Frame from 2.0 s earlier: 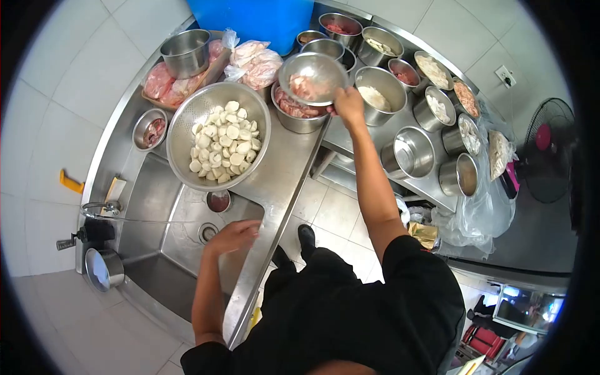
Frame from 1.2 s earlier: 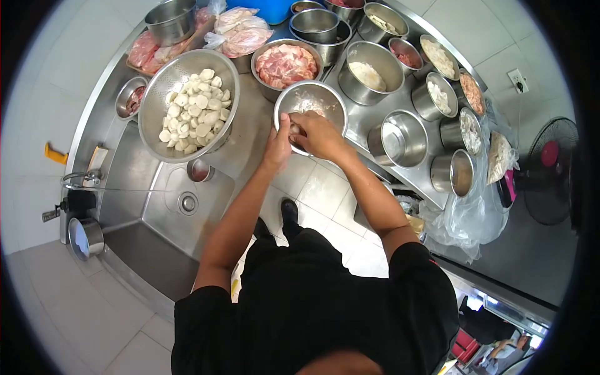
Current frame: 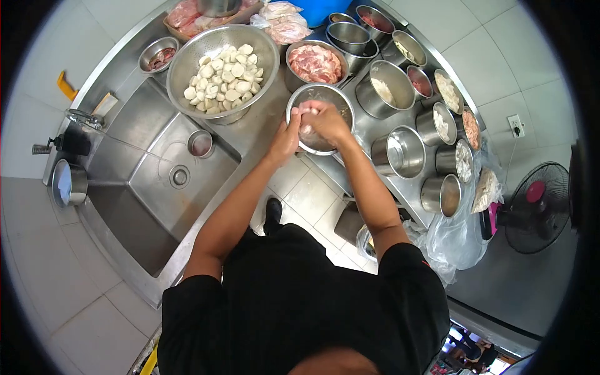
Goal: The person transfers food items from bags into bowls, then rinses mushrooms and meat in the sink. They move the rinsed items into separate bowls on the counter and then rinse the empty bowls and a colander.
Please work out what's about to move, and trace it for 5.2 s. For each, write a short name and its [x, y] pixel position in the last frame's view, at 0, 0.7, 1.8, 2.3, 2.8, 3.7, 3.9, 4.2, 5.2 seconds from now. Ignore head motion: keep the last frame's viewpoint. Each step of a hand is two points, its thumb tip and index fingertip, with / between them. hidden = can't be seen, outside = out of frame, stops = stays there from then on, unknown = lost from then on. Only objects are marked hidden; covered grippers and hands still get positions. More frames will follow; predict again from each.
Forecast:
small round mesh strainer: [320, 118] [177, 169] [160, 156] stops
raw meat scraps: [308, 116] [319, 66] hidden hidden hidden hidden hidden hidden hidden
medium steel pot: [399, 152] [399, 152] [399, 152] [399, 152] [399, 152] [392, 161] [376, 163] [403, 158] [408, 144]
left hand: [292, 111]/[303, 114] [158, 177]/[167, 179] [159, 167]/[161, 164] [108, 143]/[122, 142] [114, 118]/[117, 120] [103, 126]/[110, 127] [110, 123]/[117, 125] [132, 141]/[131, 135] [102, 113]/[86, 120]
right hand: [301, 117]/[299, 114] [327, 60]/[326, 59] [118, 159]/[118, 157] [116, 151]/[121, 151] [207, 179]/[207, 176] [404, 178]/[408, 186] [393, 179]/[397, 182] [416, 179]/[419, 183] [423, 173]/[412, 177]

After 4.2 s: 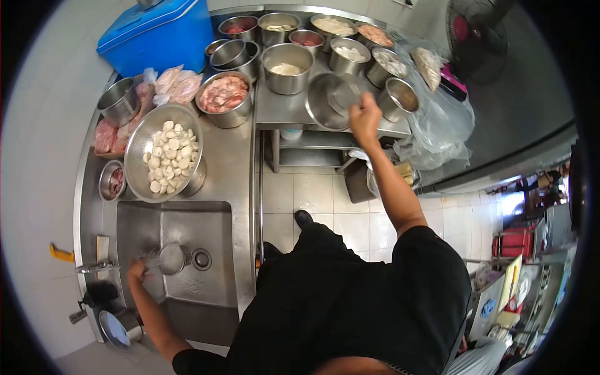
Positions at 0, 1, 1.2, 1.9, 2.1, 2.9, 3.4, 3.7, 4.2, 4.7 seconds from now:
large perforated steel colander: [163, 153] [163, 153] [163, 153] [153, 145] [183, 133] [327, 36] [333, 46] [342, 48] [321, 43] [331, 39]
round white mushroom slices: [171, 157] [171, 157] [171, 157] [160, 152] [190, 137] [328, 36] [333, 61] [338, 76] [336, 89] [336, 89]
left hand: [143, 258]/[138, 256] [104, 256]/[96, 271] [115, 255]/[104, 259] [137, 237]/[152, 220] [161, 167]/[173, 158] [300, 52]/[292, 59] [309, 59]/[295, 59] [315, 56]/[310, 54] [307, 57]/[313, 62] [307, 53]/[315, 62]
right hand: [357, 106]/[361, 106] [362, 97]/[358, 108] [260, 118]/[257, 131] [196, 129]/[197, 137] [231, 109]/[232, 115] [361, 44]/[352, 42] [363, 48]/[354, 44] [358, 52]/[354, 48] [341, 73]/[343, 64] [336, 79]/[335, 74]

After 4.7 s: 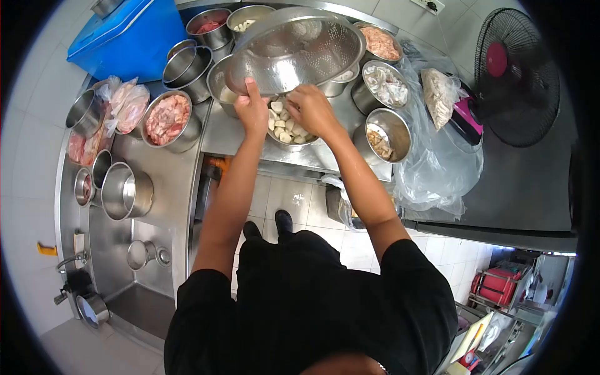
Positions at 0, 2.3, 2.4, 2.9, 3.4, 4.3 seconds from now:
large perforated steel colander: [295, 51] [350, 192] [338, 190] [280, 192] [141, 203] [95, 244]
blue cloth: hidden [433, 358] [433, 358] [404, 262] [309, 120] [324, 122]
left hand: [246, 78]/[262, 87] [376, 245]/[380, 236] [348, 253]/[353, 246] [280, 252]/[287, 246] [139, 267]/[142, 259] [103, 277]/[106, 270]
right hand: [290, 112]/[291, 103] [436, 358]/[434, 362] [435, 358]/[430, 360] [423, 275]/[418, 271] [304, 129]/[314, 113] [280, 21]/[287, 22]

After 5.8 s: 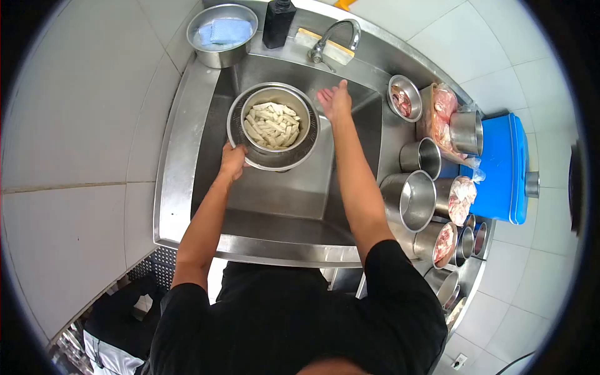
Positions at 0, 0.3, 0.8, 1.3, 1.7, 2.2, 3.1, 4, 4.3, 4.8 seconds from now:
large perforated steel colander: [273, 128] [282, 121] [300, 121] [316, 127] [310, 118] [300, 123] [305, 122] [304, 127] [295, 126] [309, 129]
wide steel pot: [276, 119] [287, 114] [301, 113] [323, 125] [318, 113] [304, 117] [308, 117] [309, 133] [316, 139] [319, 110]
white mushroom strips: [272, 125] [281, 119] [298, 113] [318, 130] [313, 117] [299, 120] [301, 121] [279, 126] [272, 128] [306, 138]
left hand: [245, 149]/[245, 139] [256, 139]/[257, 131] [273, 132]/[277, 128] [285, 130]/[289, 119] [282, 127]/[285, 119] [270, 132]/[275, 124] [277, 135]/[280, 128] [271, 136]/[275, 129] [270, 141]/[273, 133] [286, 133]/[285, 130]
right hand: [342, 77]/[331, 81] [341, 43]/[331, 42] [318, 116]/[316, 113] [318, 111]/[316, 108] [294, 143]/[293, 137] [330, 147]/[329, 139] [314, 127]/[315, 119] [304, 105]/[318, 116] [294, 96]/[305, 107] [315, 82]/[322, 81]

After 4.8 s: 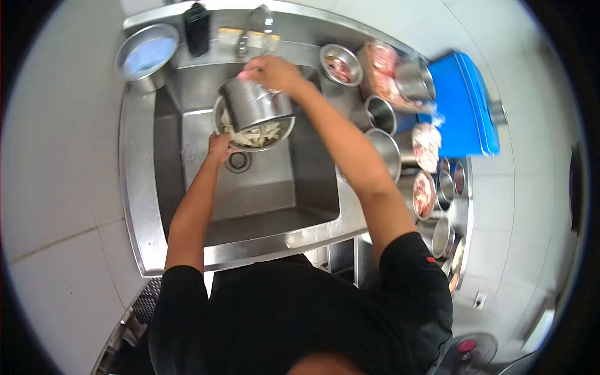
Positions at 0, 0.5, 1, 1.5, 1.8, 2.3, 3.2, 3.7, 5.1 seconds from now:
large perforated steel colander: [253, 122] [276, 111] [284, 107] [256, 111] [268, 109] [263, 107] [272, 98] [377, 153] [396, 150]
wide steel pot: [256, 101] [264, 115] [385, 111] [412, 190] [400, 215] [388, 201] [389, 206] stops
white mushroom strips: [252, 132] [263, 123] [276, 113] [250, 118] [261, 115] [258, 110] [267, 105] [366, 158] [387, 151]
small dark steel pot: [374, 115] [374, 115] [374, 115] [374, 115] [374, 115] [374, 115] [377, 114] [416, 110] [280, 86]
left hand: [232, 133]/[231, 130] [239, 121]/[241, 119] [255, 128]/[255, 120] [228, 133]/[229, 125] [239, 132]/[237, 127] [236, 135]/[233, 125] [231, 121]/[232, 120] [335, 158]/[337, 156] [263, 76]/[264, 71]
right hand: [240, 76]/[248, 73] [300, 84]/[304, 90] [438, 113]/[427, 122] [454, 211]/[451, 211] [419, 230]/[418, 233] [385, 229]/[392, 229] [401, 124]/[404, 127] [430, 128]/[434, 133] [262, 91]/[256, 89]

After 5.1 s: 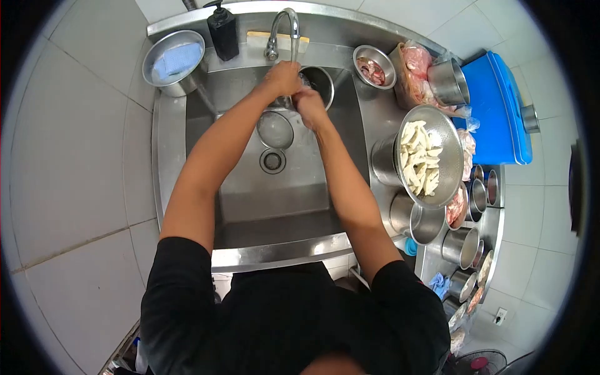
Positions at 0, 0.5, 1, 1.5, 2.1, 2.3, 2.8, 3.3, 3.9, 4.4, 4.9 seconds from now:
blue cloth: [439, 286] [439, 286] [439, 286] [439, 286] [439, 286] [439, 286] [439, 286] [439, 286] [415, 303] [413, 313] [442, 306]
small dark steel pot: [313, 89] [283, 106] [285, 143] [308, 151] [345, 206] [404, 289] [353, 336] [390, 301] [404, 293] [412, 305] [351, 280]
left hand: [295, 79]/[296, 74] [262, 87]/[261, 93] [284, 59]/[270, 55] [302, 106]/[294, 109] [357, 220]/[348, 180] [394, 319]/[418, 291] [355, 346]/[362, 319] [392, 304]/[391, 281] [414, 290]/[412, 287] [417, 308]/[424, 286] [340, 287]/[354, 275]
right hand: [295, 95]/[288, 92] [263, 95]/[265, 96] [303, 120]/[310, 119] [340, 146]/[332, 150] [367, 244]/[364, 237] [408, 309]/[403, 304] [369, 343]/[361, 342] [415, 313]/[410, 311] [416, 307]/[423, 300] [428, 308]/[424, 298] [433, 292]/[435, 287]

